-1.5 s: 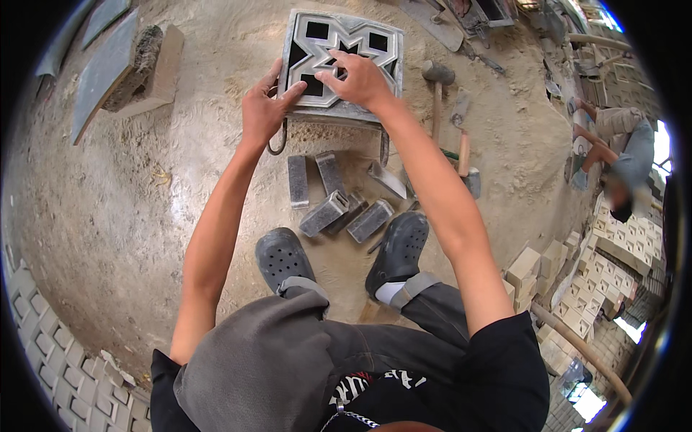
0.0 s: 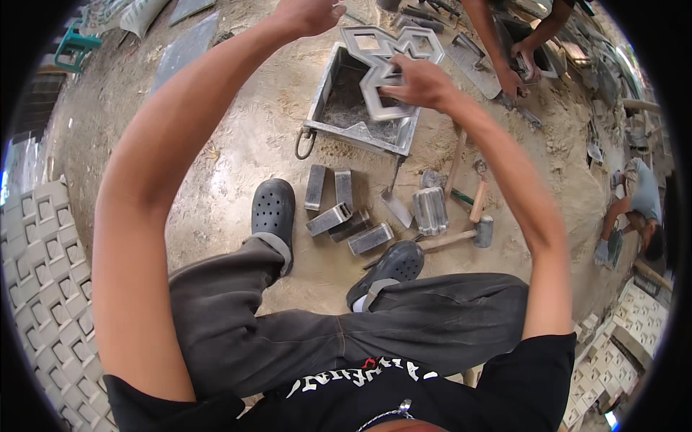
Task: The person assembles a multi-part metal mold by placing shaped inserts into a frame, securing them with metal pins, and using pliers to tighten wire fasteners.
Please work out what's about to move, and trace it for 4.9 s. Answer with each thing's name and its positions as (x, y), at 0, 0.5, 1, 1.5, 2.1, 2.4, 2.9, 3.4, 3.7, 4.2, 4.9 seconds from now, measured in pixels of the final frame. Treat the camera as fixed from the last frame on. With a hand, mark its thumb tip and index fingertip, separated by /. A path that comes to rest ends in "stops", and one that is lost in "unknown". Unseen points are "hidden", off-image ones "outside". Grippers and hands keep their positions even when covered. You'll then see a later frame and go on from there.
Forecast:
star-patterned metal mold insert: (396, 67) (389, 83) (370, 92) stops
left hand: (341, 15)/(339, 3) (347, 97)/(362, 69) (342, 135)/(358, 93) (355, 98)/(362, 72) (336, 97)/(364, 71) (336, 101)/(363, 71) (340, 100)/(365, 72) (341, 103)/(366, 76) stops
right hand: (376, 93)/(390, 70) (396, 126)/(391, 95) (388, 130)/(376, 106) (391, 129)/(371, 105) (377, 104)/(382, 90) (370, 114)/(376, 96) (383, 123)/(379, 104) stops

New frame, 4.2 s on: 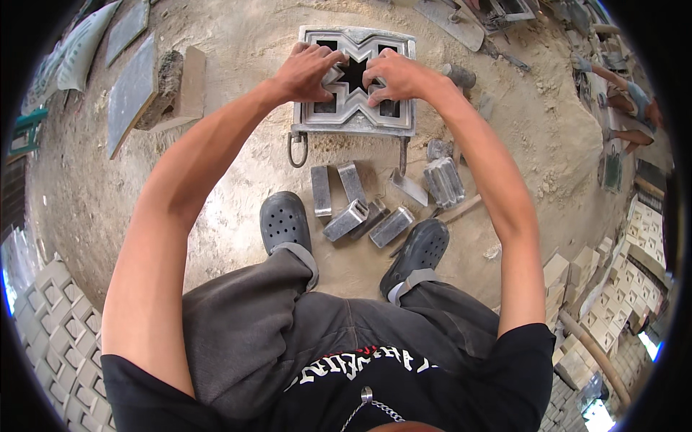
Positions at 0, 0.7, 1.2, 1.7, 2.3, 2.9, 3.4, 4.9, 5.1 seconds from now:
left hand: (325, 92)/(345, 58) (323, 93)/(347, 57) (323, 92)/(347, 58) (325, 86)/(348, 51) (326, 90)/(349, 53) (329, 92)/(347, 57) (325, 92)/(348, 56) (329, 50)/(374, 47) (337, 54)/(380, 55)
right hand: (375, 104)/(371, 88) (375, 102)/(370, 87) (375, 102)/(369, 87) (376, 95)/(372, 82) (378, 98)/(372, 85) (375, 100)/(370, 88) (376, 99)/(371, 87) (342, 106)/(351, 95) (341, 99)/(353, 88)

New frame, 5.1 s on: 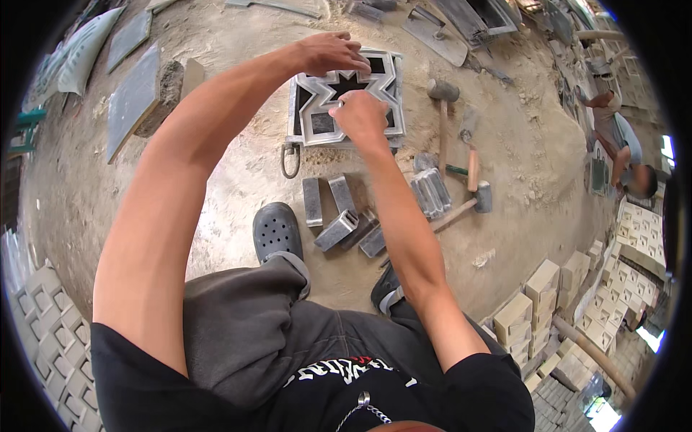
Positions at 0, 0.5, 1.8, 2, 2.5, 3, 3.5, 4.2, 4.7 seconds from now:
left hand: (328, 70)/(367, 71) (328, 94)/(327, 64) (340, 83)/(334, 68) (342, 97)/(335, 71) (339, 86)/(332, 65) (338, 82)/(335, 72) (341, 88)/(332, 69) (340, 96)/(339, 67) (345, 103)/(328, 65)
right hand: (331, 112)/(342, 103) (335, 111)/(338, 109) (368, 102)/(370, 85) (371, 110)/(367, 83) (379, 109)/(361, 88) (376, 115)/(358, 87) (375, 109)/(358, 86) (372, 109)/(359, 91) (353, 60)/(353, 47)

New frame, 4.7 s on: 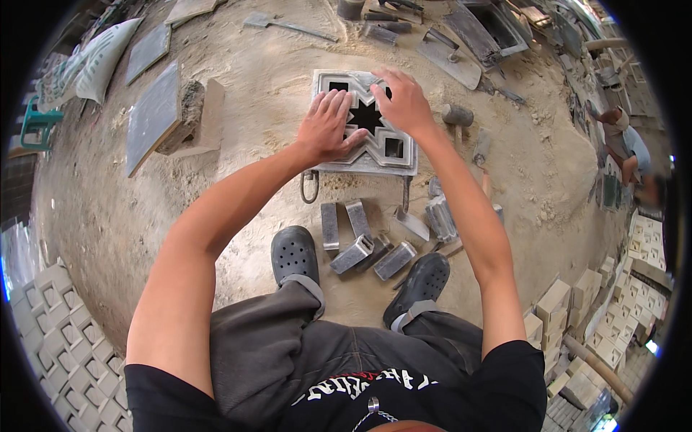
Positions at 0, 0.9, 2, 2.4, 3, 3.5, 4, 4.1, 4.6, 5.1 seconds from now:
star-patterned metal mold insert: (365, 117) (366, 118) (367, 116) (367, 119) (411, 119) (393, 127) (372, 109) (361, 103) (363, 119) (364, 115)
left hand: (365, 132)/(348, 93) (359, 121)/(339, 95) (332, 93)/(311, 85) (335, 94)/(310, 84) (326, 46)/(332, 56) (355, 68)/(360, 93) (318, 66)/(333, 87) (311, 66)/(327, 87) (318, 79)/(323, 104) (339, 89)/(317, 105)
right hand: (373, 88)/(373, 75) (343, 47)/(347, 33) (385, 137)/(383, 95) (398, 135)/(373, 95) (406, 145)/(403, 98) (395, 145)/(370, 120) (425, 138)/(412, 141) (436, 131)/(429, 126) (393, 140)/(369, 101) (393, 139)/(371, 114)

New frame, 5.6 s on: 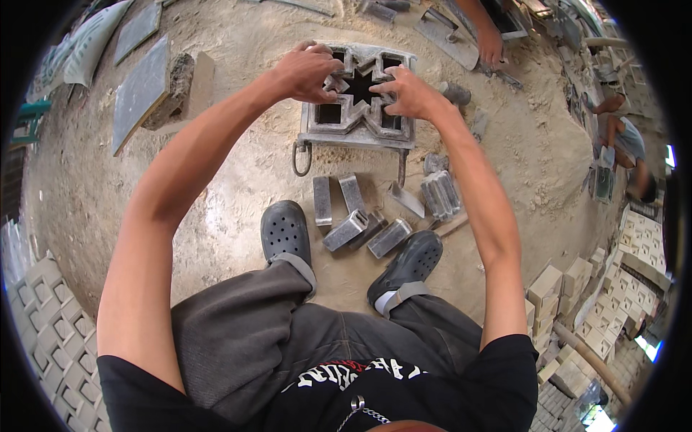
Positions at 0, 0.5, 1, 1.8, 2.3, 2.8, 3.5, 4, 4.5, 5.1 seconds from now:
left hand: (329, 95)/(338, 62) (323, 105)/(336, 70) (325, 105)/(334, 72) (326, 104)/(335, 69) (325, 103)/(339, 65) (329, 104)/(342, 65) (334, 104)/(339, 62) (326, 93)/(328, 57) (324, 51)/(326, 36) (301, 67)/(300, 58)
right hand: (390, 109)/(371, 90) (390, 113)/(372, 91) (393, 113)/(373, 94) (394, 109)/(375, 90) (391, 110)/(373, 90) (390, 110)/(372, 88) (384, 106)/(375, 83) (342, 125)/(360, 94) (336, 121)/(355, 107) (347, 117)/(358, 108)

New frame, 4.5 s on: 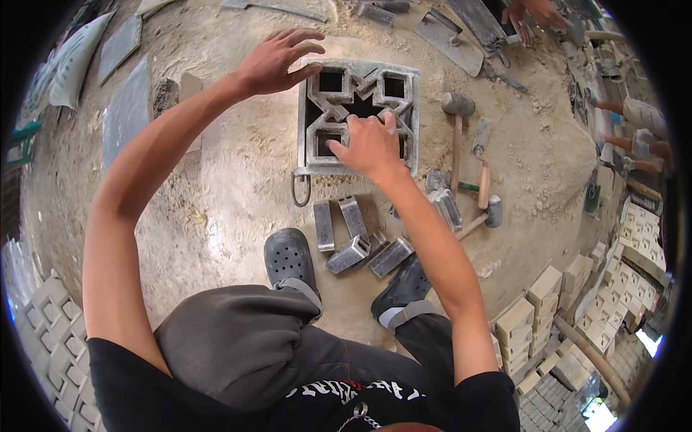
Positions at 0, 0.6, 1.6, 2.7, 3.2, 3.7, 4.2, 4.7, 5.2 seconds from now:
star-patterned metal mold insert: (362, 108) (365, 111) (366, 151) (369, 113) (367, 109) (359, 111) (354, 120) (355, 118) (358, 116)
left hand: (320, 68)/(321, 51) (295, 88)/(294, 76) (347, 156)/(334, 149) (312, 105)/(318, 79) (336, 120)/(319, 95) (331, 135)/(323, 109) (329, 138)/(341, 110) (327, 131)/(333, 106) (332, 122)/(330, 113)
right hand: (335, 145)/(355, 127) (347, 142)/(359, 130) (369, 199)/(371, 176) (373, 162)/(358, 128) (368, 154)/(355, 116) (354, 168)/(355, 118) (346, 136)/(357, 119) (364, 137)/(366, 117) (384, 138)/(372, 95)

